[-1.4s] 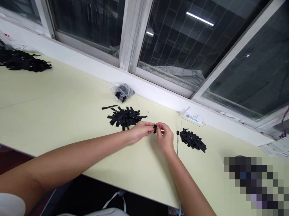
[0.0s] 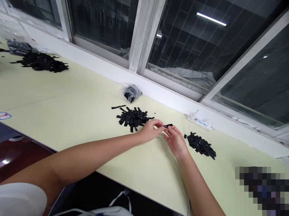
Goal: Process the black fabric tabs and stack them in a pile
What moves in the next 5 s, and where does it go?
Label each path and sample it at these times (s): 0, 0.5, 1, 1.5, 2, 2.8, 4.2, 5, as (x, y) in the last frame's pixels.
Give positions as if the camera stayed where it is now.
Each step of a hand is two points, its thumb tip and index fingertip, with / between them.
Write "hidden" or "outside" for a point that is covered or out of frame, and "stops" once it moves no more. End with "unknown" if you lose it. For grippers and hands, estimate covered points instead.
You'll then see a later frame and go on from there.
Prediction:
black fabric tab: hidden hidden hidden hidden (159, 129) (163, 127) (166, 132) (163, 134)
left hand: (164, 128)/(164, 129) (162, 125)/(163, 127) (146, 111)/(148, 110) (150, 122)/(149, 123) (160, 131)/(161, 131) (157, 124)/(162, 125) (161, 132)/(160, 134) (156, 131)/(159, 135)
right hand: (169, 127)/(169, 128) (168, 130)/(168, 128) (202, 140)/(202, 138) (191, 130)/(192, 127) (161, 130)/(157, 131) (167, 130)/(165, 129) (164, 132)/(162, 132) (159, 132)/(156, 133)

